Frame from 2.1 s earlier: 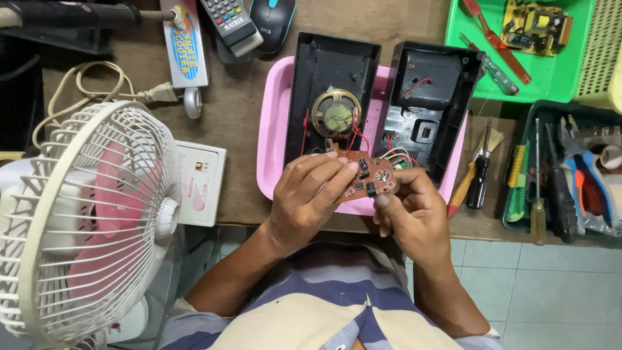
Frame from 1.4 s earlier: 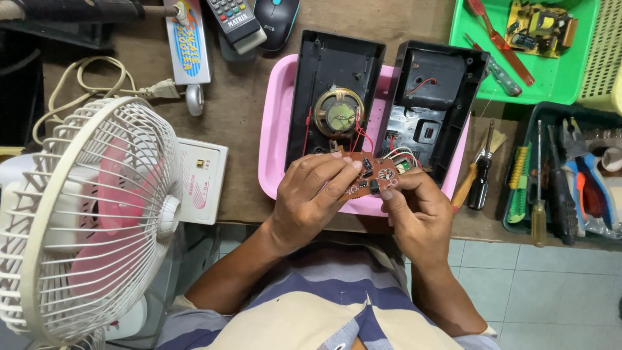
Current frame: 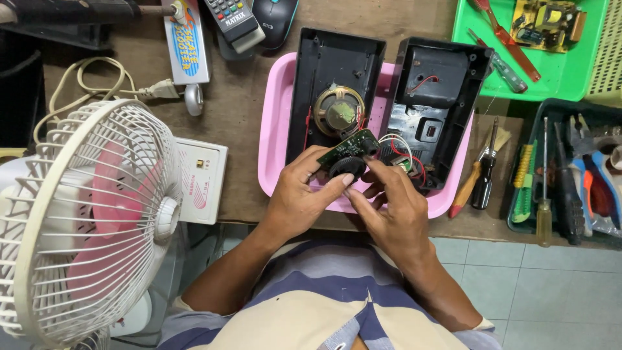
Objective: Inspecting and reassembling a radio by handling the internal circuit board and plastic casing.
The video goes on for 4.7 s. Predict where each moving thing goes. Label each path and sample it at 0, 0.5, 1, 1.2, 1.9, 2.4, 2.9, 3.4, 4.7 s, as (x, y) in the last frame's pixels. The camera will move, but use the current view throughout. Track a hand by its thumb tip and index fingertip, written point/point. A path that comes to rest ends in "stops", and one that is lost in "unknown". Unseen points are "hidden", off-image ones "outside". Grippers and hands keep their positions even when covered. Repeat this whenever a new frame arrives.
brown radio circuit board: (349, 156) (349, 156) (358, 168) (363, 172) (363, 174) (368, 175) (367, 175) (363, 178) (362, 175)
left hand: (351, 178)/(348, 155) (351, 176)/(350, 153) (351, 175)/(354, 156) (360, 183)/(364, 163) (344, 178)/(333, 162) (347, 182)/(347, 174) (312, 169)/(320, 139) (338, 169)/(346, 154) (334, 172)/(338, 151)
right hand: (352, 187)/(368, 161) (352, 183)/(369, 163) (386, 191)/(389, 173) (390, 188)/(389, 177) (384, 191)/(382, 180) (391, 188)/(388, 175) (389, 190)/(389, 180) (383, 192)/(380, 182) (383, 190)/(382, 177)

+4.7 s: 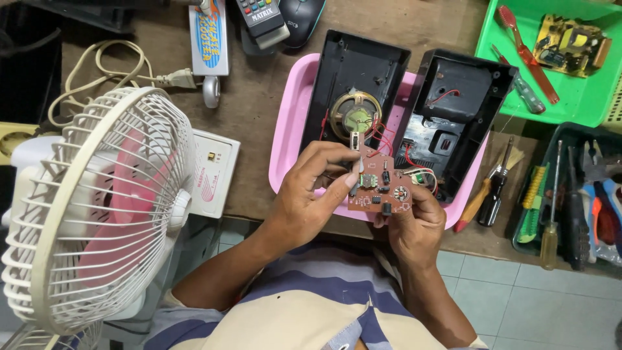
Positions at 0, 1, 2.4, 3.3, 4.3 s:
brown radio circuit board: (376, 183) (379, 183) (383, 180) stops
left hand: (351, 178)/(356, 157) (359, 204)/(361, 154) (362, 198)/(369, 152) (366, 198)/(381, 158) (365, 182)/(373, 162)
right hand: (394, 200)/(394, 186) (398, 200)/(397, 187) (402, 200)/(400, 194) (417, 204)/(403, 189) (416, 204)/(402, 190)

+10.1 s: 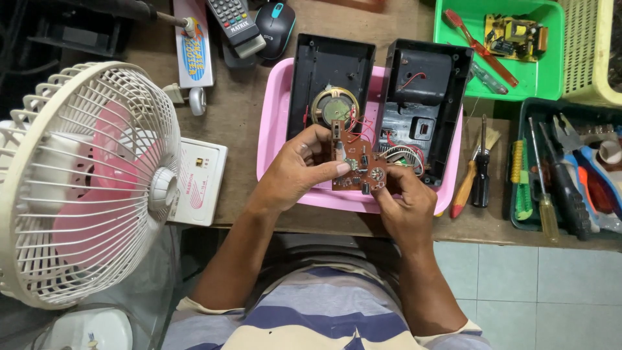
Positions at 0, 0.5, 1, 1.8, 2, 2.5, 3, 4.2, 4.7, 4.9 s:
right hand: (375, 178)/(381, 172) (379, 173)/(378, 166) (381, 176)/(376, 165) (378, 175)/(376, 167) (379, 175)/(378, 168) (378, 175)/(377, 168) (378, 175)/(377, 168) (378, 175)/(378, 165) (379, 181)/(380, 159) (376, 180)/(380, 158)

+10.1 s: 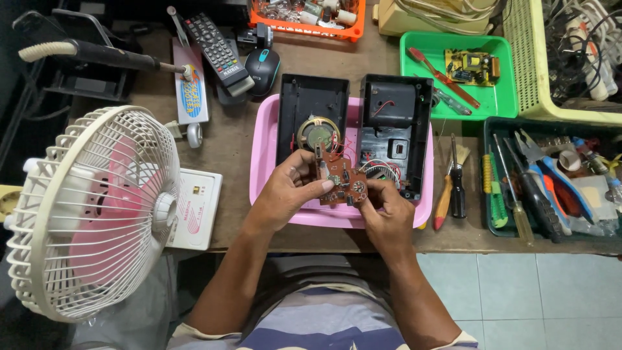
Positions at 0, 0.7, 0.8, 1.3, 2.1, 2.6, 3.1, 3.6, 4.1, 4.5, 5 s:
left hand: (335, 184)/(327, 165) (328, 171)/(327, 160) (327, 170)/(327, 159) (331, 174)/(333, 164) (335, 183)/(330, 167) stops

